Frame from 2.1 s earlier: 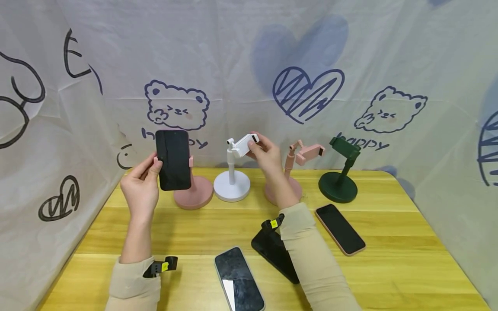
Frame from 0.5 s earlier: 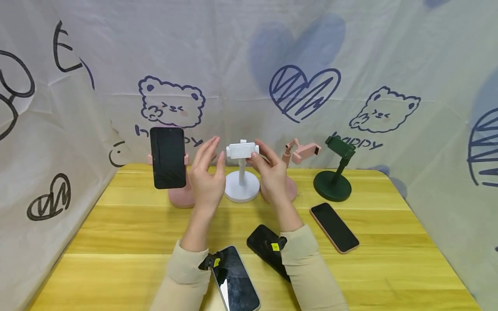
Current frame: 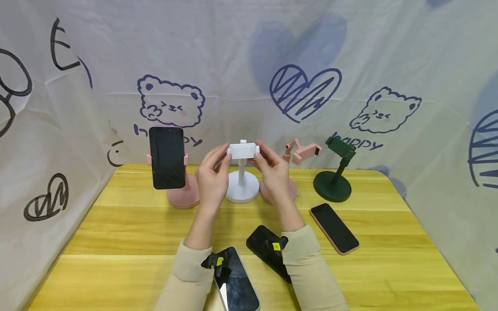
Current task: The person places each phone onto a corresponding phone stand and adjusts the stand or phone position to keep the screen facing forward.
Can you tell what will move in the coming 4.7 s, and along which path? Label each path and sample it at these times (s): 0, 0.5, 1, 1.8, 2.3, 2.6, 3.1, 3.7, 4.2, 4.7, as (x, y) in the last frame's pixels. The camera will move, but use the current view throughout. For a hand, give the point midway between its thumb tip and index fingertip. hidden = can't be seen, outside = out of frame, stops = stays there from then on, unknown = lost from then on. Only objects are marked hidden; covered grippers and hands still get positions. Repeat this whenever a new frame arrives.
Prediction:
black smartphone: (268, 251) (268, 251) (268, 251) (268, 251) (268, 251) (272, 253) (271, 252) (270, 241) (267, 216) (266, 190)
right hand: (254, 148) (255, 150) (255, 150) (261, 196) (268, 235) (270, 248) (271, 249) (269, 240) (265, 216) (265, 193)

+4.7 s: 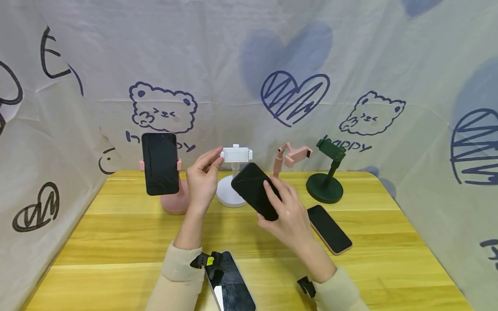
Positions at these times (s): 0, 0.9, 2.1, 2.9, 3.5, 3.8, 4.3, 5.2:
white phone stand: (235, 171) (233, 178) (237, 160) stops
black smartphone: (258, 192) (253, 172) (261, 169) (254, 169) (253, 189) (253, 193) (255, 183) (274, 164)
left hand: (223, 153) (219, 150) (247, 167) (238, 166) (241, 180) (242, 182) (245, 176) (246, 175)
right hand: (259, 196) (253, 178) (261, 173) (269, 166) (260, 181) (260, 184) (263, 179) (280, 167)

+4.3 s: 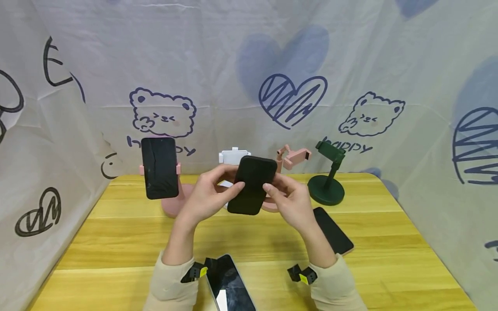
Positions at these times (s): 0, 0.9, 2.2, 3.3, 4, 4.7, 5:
white phone stand: (233, 162) (233, 162) (234, 178) stops
black smartphone: (252, 185) (270, 166) (260, 140) (244, 124) (243, 128) stops
left hand: (243, 178) (244, 177) (224, 157) (220, 155) (221, 155) stops
right hand: (261, 181) (277, 169) (265, 144) (250, 122) (246, 131) stops

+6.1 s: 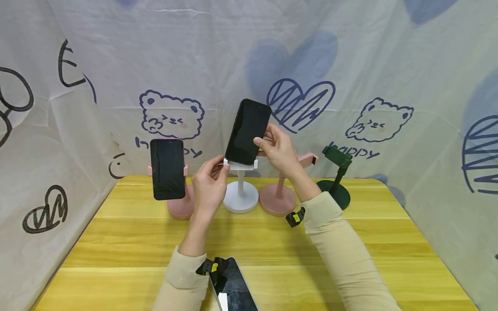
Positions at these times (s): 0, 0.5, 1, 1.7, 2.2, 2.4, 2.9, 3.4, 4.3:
black smartphone: (248, 132) (247, 132) (245, 133) (242, 136) (239, 140) stops
right hand: (253, 134) (251, 134) (250, 134) (248, 134) (248, 135) (248, 135) (249, 122) (249, 124) (251, 127)

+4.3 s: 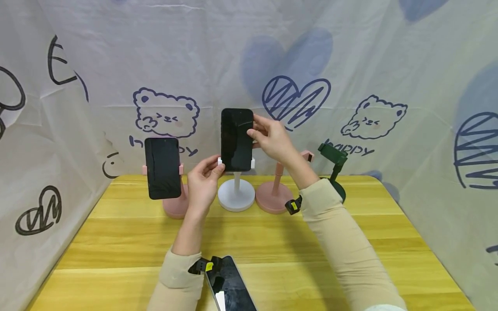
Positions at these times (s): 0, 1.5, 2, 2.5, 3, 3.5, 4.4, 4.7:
white phone stand: (237, 181) (237, 184) (237, 187) stops
black smartphone: (237, 140) (237, 148) (236, 152) stops
right hand: (247, 125) (247, 132) (245, 136) (246, 139) (246, 141) (247, 141) (291, 143) (309, 150)

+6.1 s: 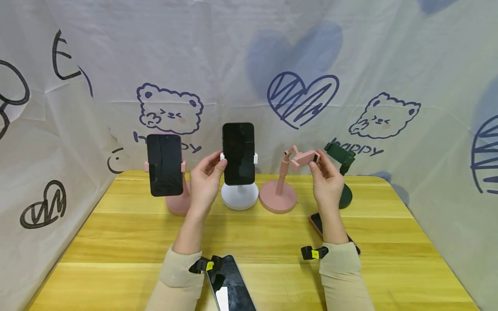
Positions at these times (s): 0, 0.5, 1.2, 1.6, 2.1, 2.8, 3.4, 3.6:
left hand: (224, 156) (219, 149) (261, 154) (273, 155) (281, 161) stops
right hand: (310, 156) (312, 156) (309, 159) (307, 161) (304, 166) stops

